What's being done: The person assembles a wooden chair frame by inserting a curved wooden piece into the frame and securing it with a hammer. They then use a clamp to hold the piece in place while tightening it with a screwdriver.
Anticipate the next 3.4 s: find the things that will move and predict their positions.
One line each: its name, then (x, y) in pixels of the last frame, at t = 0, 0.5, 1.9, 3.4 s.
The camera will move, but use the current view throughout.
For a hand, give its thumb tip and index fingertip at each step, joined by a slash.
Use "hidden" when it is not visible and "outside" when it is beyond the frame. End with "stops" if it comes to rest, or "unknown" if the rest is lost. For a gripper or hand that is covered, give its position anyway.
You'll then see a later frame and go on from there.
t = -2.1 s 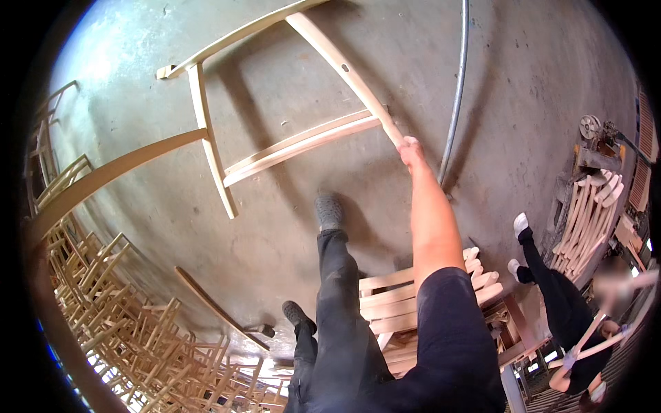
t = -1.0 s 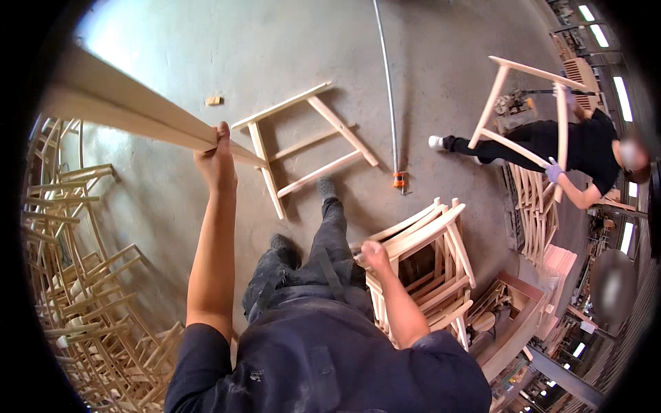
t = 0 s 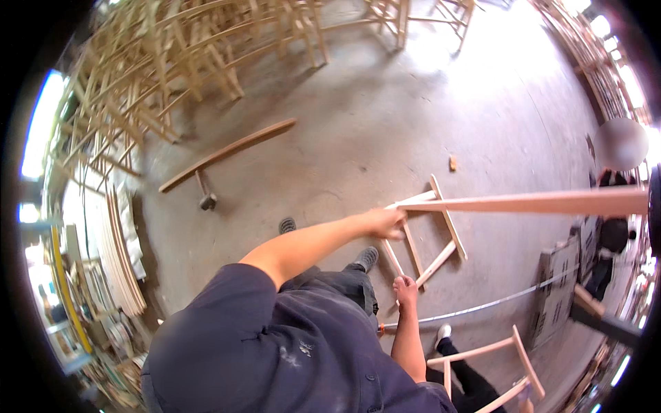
long curved wooden rail: (227, 151) (227, 151) (219, 152) (144, 164)
rubber mallet with wooden handle: (206, 194) (206, 194) (209, 187) (140, 173)
left hand: (397, 239)/(401, 227) (218, 221)/(216, 220) (186, 172)/(187, 165) (93, 207)/(95, 203)
right hand: (398, 279)/(399, 276) (322, 218)/(329, 217) (202, 184)/(209, 187) (145, 166)/(147, 153)

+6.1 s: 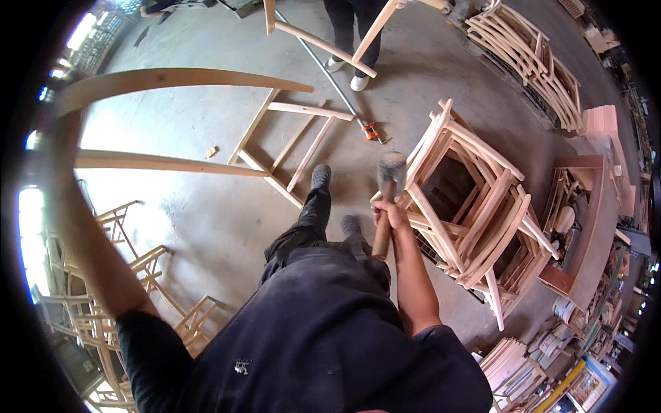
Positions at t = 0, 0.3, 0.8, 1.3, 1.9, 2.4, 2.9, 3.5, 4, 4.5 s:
long curved wooden rail: (155, 162) (155, 162) (155, 162) (155, 162) (155, 162) (155, 162) (155, 162) (155, 162) (155, 162) (139, 180)
long curved wooden rail: (165, 77) (166, 56) (192, 61) (202, 67) outside outside outside outside (227, 12) outside
rubber mallet with wooden handle: (388, 191) (416, 208) (410, 213) (417, 187) (430, 49) hidden hidden hidden hidden hidden
right hand: (376, 204)/(376, 206) (407, 212)/(404, 219) (408, 214)/(405, 217) (410, 196)/(408, 202) (395, 73)/(407, 72) unknown

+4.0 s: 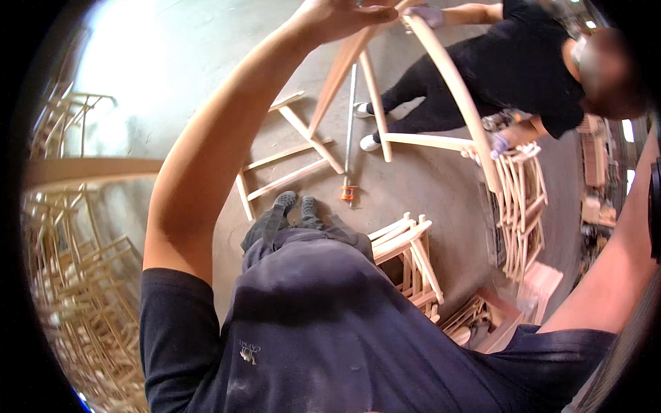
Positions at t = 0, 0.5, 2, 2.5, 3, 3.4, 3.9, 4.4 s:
long curved wooden rail: (98, 170) (118, 163) (94, 189) stops
long curved wooden rail: (341, 67) outside outside outside outside outside outside outside
rubber mallet with wooden handle: hidden hidden (309, 166) (358, 193) (375, 171) (362, 158) (388, 105) (402, 13)
right hand: (599, 76)/(600, 61) (568, 6)/outside (313, 207)/(322, 179) (350, 220)/(353, 201) (361, 198)/(363, 191) (353, 183)/(354, 179) (362, 119)/(374, 100) (376, 9)/(371, 10)

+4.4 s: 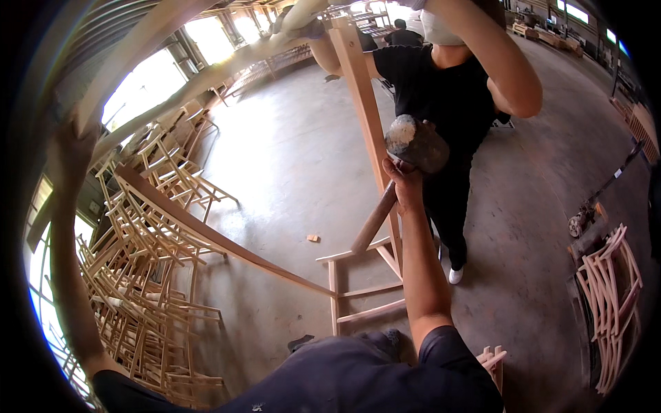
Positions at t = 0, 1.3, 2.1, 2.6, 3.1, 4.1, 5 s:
long curved wooden rail: (374, 139) (373, 148) (371, 150) (369, 140) (375, 156) (207, 149) (207, 149)
rubber mallet with wooden handle: (408, 157) (402, 162) (407, 161) (411, 160) (421, 214) outside outside
wooden chair side frame with armrest: (176, 62) (198, 61) (188, 53) (192, 65) (257, 63) (180, 87) (188, 97)
left hand: (89, 120)/(80, 105) (94, 140)/(90, 123) (75, 144)/(65, 126) (84, 181)/(74, 162) (115, 166)/(108, 155) (129, 167)/(125, 171) (142, 165)/(134, 167)
right hand: (387, 161)/(387, 161) (381, 162)/(383, 160) (380, 165)/(384, 172) (381, 167)/(384, 170) (399, 221)/(405, 213) outside outside

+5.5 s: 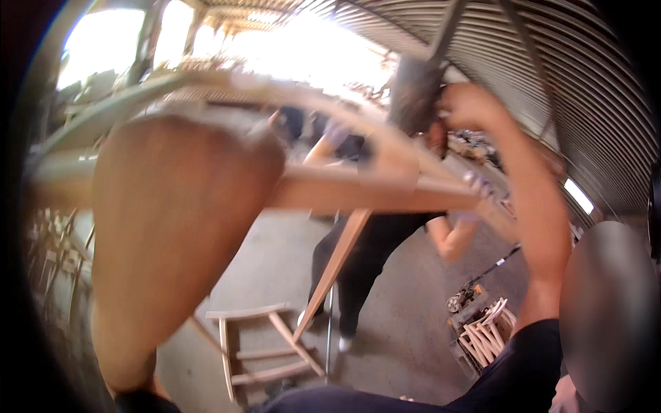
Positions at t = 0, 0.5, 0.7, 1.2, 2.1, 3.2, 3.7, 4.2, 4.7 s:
long curved wooden rail: (205, 332) (205, 332) (205, 332) (151, 242) (147, 222) (151, 241) stops
rubber mallet with wooden handle: (418, 98) (416, 340) (285, 312) (196, 265) (192, 261) hidden hidden (209, 240) (193, 227)
wooden chair side frame with armrest: (279, 145) (118, 109) (99, 104) (111, 92) (103, 93) (107, 149) (87, 146) (42, 182) (98, 249)
left hand: (237, 168)/(233, 165) (54, 218)/(46, 196) (52, 168)/(55, 110) unknown
right hand: (449, 126)/(444, 116) (425, 295)/(432, 289) (252, 326)/(263, 308) (166, 270)/(178, 256) (163, 268)/(170, 259) (215, 146)/(227, 148) (217, 151)/(227, 156) (197, 181)/(198, 191) (167, 245)/(178, 254)

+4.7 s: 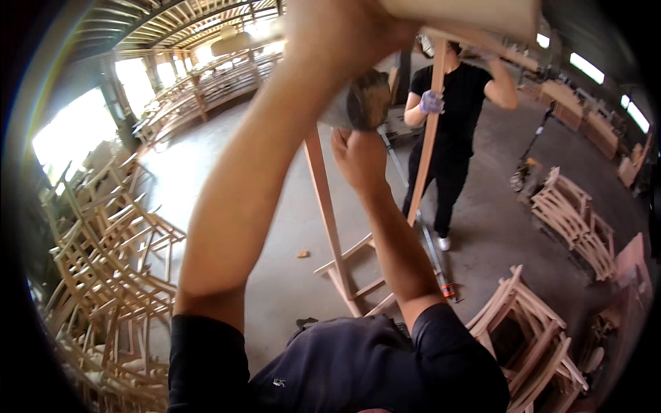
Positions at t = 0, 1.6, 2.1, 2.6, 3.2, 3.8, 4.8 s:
long curved wooden rail: (322, 191) (327, 140) (323, 135) (319, 135) (314, 137) (313, 128) (313, 128)
rubber mallet with wooden handle: (359, 103) hidden hidden (387, 107) (374, 105) hidden outside
wooden chair side frame with armrest: (444, 21) (292, 28) (292, 28) (292, 28) (292, 28) (299, 27) (293, 33)
left hand: (415, 16)/(394, 1) (294, 59)/(289, 35) (291, 58)/(291, 36) (291, 58)/(297, 32) (297, 58)/(301, 28) (298, 34)/(305, 26) (292, 35)/(298, 30)

